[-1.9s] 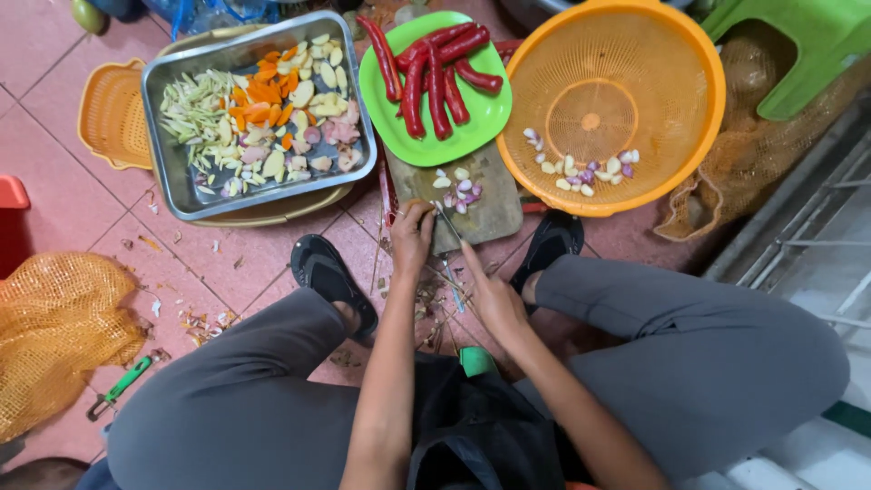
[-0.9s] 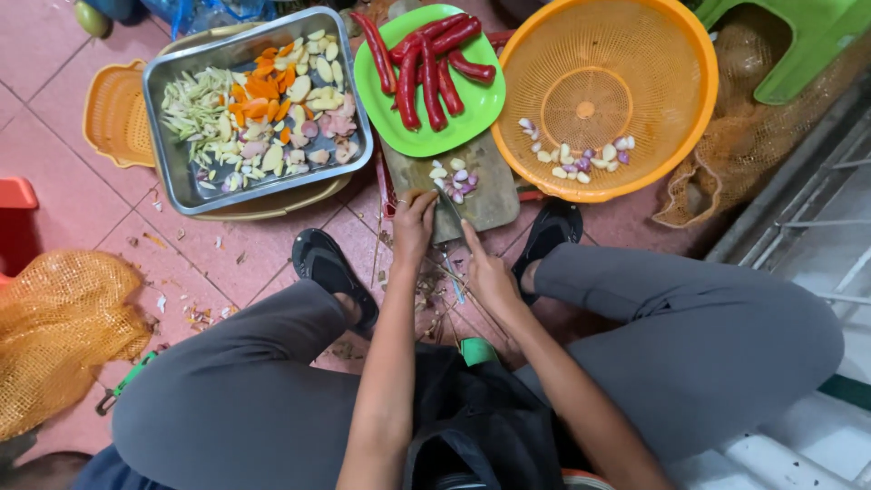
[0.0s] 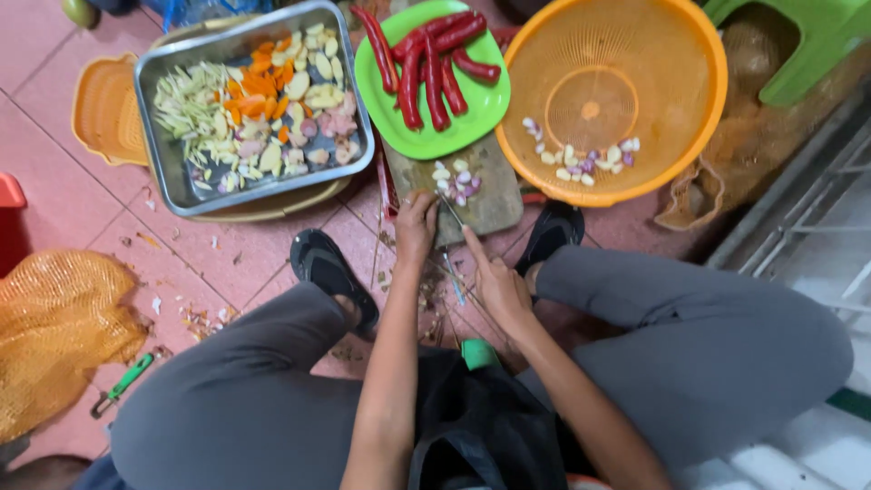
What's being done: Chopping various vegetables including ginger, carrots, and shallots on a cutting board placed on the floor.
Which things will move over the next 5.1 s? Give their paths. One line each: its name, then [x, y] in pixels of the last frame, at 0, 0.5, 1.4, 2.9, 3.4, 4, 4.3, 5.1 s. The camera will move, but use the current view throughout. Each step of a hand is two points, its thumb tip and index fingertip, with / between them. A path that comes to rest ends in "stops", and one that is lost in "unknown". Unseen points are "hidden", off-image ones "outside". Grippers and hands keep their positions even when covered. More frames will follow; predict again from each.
yellow-handled kitchen knife: [464, 227] [471, 236] [463, 251] [482, 206] [469, 233] [473, 226] [491, 226] [475, 272]
purple shallot: hidden hidden hidden [458, 234] [443, 228] [457, 246] [459, 247] [419, 214]
left hand: [434, 204]/[434, 199] [433, 204]/[433, 199] [452, 204]/[448, 191] [458, 233]/[466, 223] [434, 230]/[437, 217] [447, 237]/[452, 229] [453, 241]/[467, 235] [413, 210]/[422, 204]
right hand: [481, 271]/[469, 230] [489, 274]/[479, 230] [482, 292]/[474, 253] [469, 238]/[471, 235] [458, 264]/[466, 254] [463, 258]/[466, 254] [471, 245]/[471, 245] [466, 292]/[477, 281]

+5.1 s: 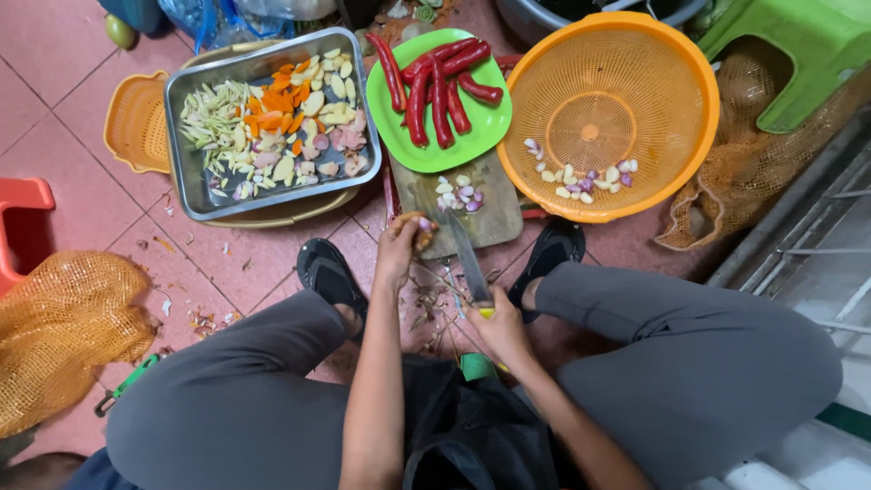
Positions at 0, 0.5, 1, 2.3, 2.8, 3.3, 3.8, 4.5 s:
yellow-handled kitchen knife: [476, 283] [495, 260] [487, 270] [462, 241] [460, 240] [471, 250] stops
purple shallot: [425, 225] [437, 233] [428, 192] [432, 200] stops
left hand: [419, 220]/[428, 215] [430, 227]/[440, 227] [415, 202]/[414, 188] [429, 206]/[428, 201] stops
right hand: [467, 302]/[478, 293] [484, 279]/[486, 282] [482, 291]/[500, 271] [470, 260]/[473, 253] [463, 249]/[469, 251] [474, 262]/[482, 265] [468, 259]/[475, 260] [467, 261]/[475, 263]

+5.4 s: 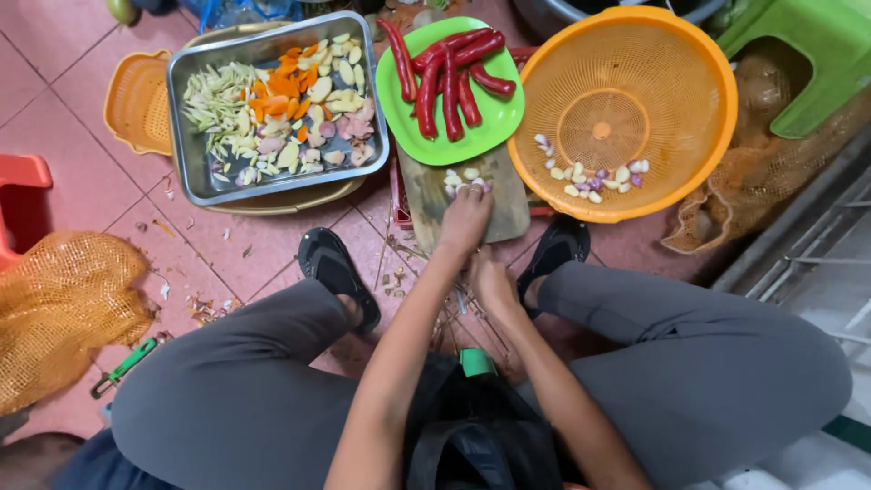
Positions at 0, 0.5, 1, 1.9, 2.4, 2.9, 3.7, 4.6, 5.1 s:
yellow-handled kitchen knife: [470, 247] [471, 245] [470, 240] [481, 262] [471, 248] [479, 257] [475, 242] stops
left hand: [483, 205]/[486, 187] [440, 205]/[433, 196] [436, 206]/[436, 201] [435, 205]/[435, 201] [434, 206]/[434, 201] [435, 206]/[434, 201] [436, 202]/[437, 186] [432, 206]/[428, 201] [428, 197]/[428, 190]
right hand: [473, 261]/[480, 256] [471, 254]/[480, 259] [468, 248]/[475, 252] [485, 273]/[492, 277] [472, 255]/[482, 260] [480, 269]/[488, 271] [475, 251]/[485, 253] stops

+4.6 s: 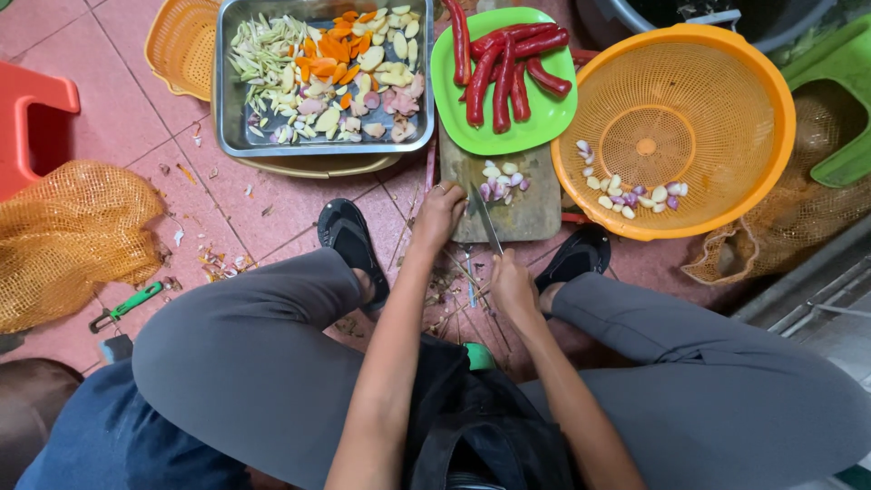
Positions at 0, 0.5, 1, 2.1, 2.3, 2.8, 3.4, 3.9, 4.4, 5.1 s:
yellow-handled kitchen knife: [495, 245] [496, 246] [491, 240] [490, 241] [501, 264] [458, 239] [501, 239] [507, 227] [505, 222] [503, 234]
purple shallot: hidden hidden hidden [526, 189] [526, 189] [504, 202] [478, 218] [494, 231] [504, 239] [500, 246]
left hand: [465, 203]/[462, 198] [463, 193]/[464, 186] [465, 194]/[469, 188] [465, 196]/[467, 189] [465, 193]/[465, 187] [530, 188]/[528, 181] [471, 220]/[470, 210] [492, 232]/[491, 225] [497, 238]/[495, 233] [490, 246]/[492, 237]
right hand: [496, 256]/[504, 262] [494, 255]/[502, 262] [491, 251]/[496, 257] [489, 247]/[496, 254] [500, 276]/[509, 276] [489, 265]/[493, 271] [499, 255]/[514, 231] [504, 254]/[514, 219] [503, 249]/[513, 228] [503, 252]/[512, 235]

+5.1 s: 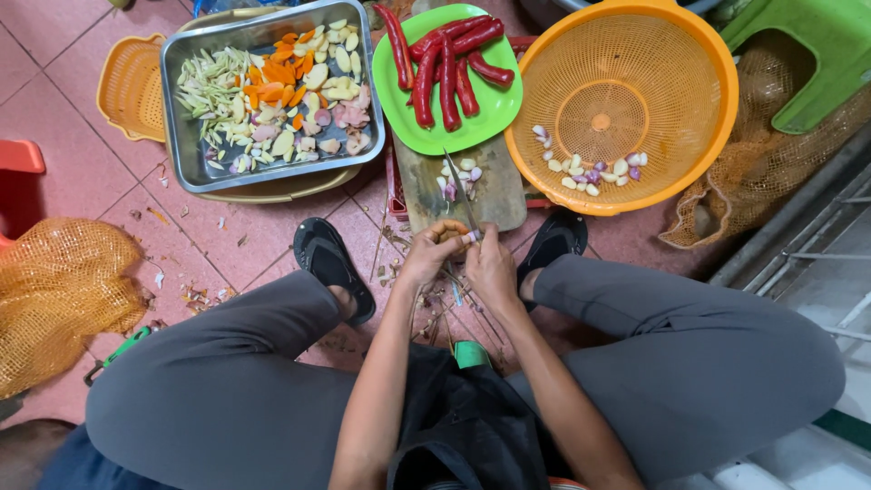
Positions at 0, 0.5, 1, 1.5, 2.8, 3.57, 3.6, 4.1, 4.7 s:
yellow-handled kitchen knife: [474, 225] [488, 231] [488, 255] [459, 229] [456, 223] [462, 243] [460, 242] [452, 235] [462, 212]
purple shallot: [472, 237] [470, 242] [450, 221] [431, 200] [435, 193] hidden hidden hidden hidden
left hand: [463, 238]/[465, 229] [459, 238]/[465, 231] [427, 197]/[426, 190] [429, 206]/[426, 203] [432, 203]/[433, 195] [443, 187]/[443, 178] [447, 182]/[447, 171] [451, 185]/[453, 166] [420, 189]/[413, 180]
right hand: [476, 243]/[483, 224] [476, 249]/[477, 240] [484, 268]/[494, 247] [475, 266]/[465, 224] [475, 265]/[463, 219] [480, 283]/[472, 241] [478, 282]/[469, 240] [470, 268]/[453, 228] [474, 250]/[470, 209]

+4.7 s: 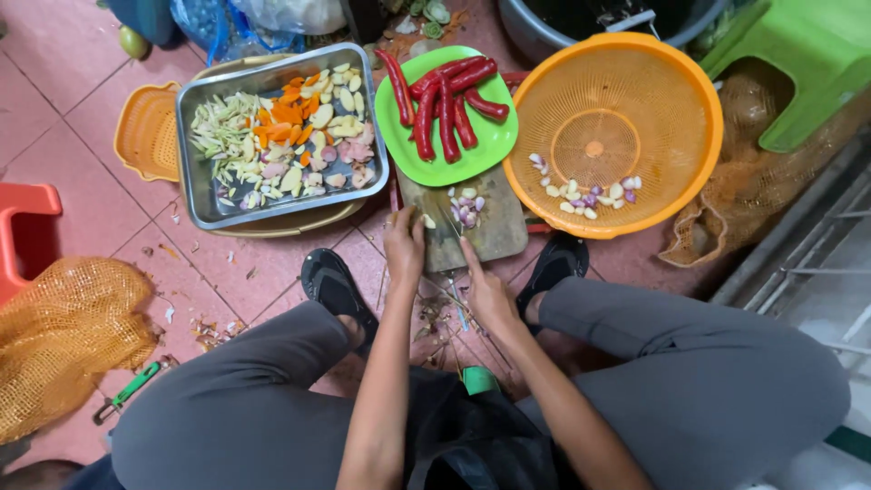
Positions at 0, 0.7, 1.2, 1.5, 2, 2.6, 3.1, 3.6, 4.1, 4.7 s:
left hand: [421, 218]/[414, 210] [430, 226]/[430, 221] [432, 226]/[432, 221] [433, 227]/[432, 223] [432, 228]/[432, 225] [436, 223]/[435, 217] stops
right hand: [474, 277]/[469, 236] [475, 274]/[454, 231] [477, 285]/[461, 241] [483, 293]/[465, 249] [470, 272]/[458, 235] [474, 279]/[470, 241] [477, 290]/[466, 245] [471, 276]/[465, 236] stops

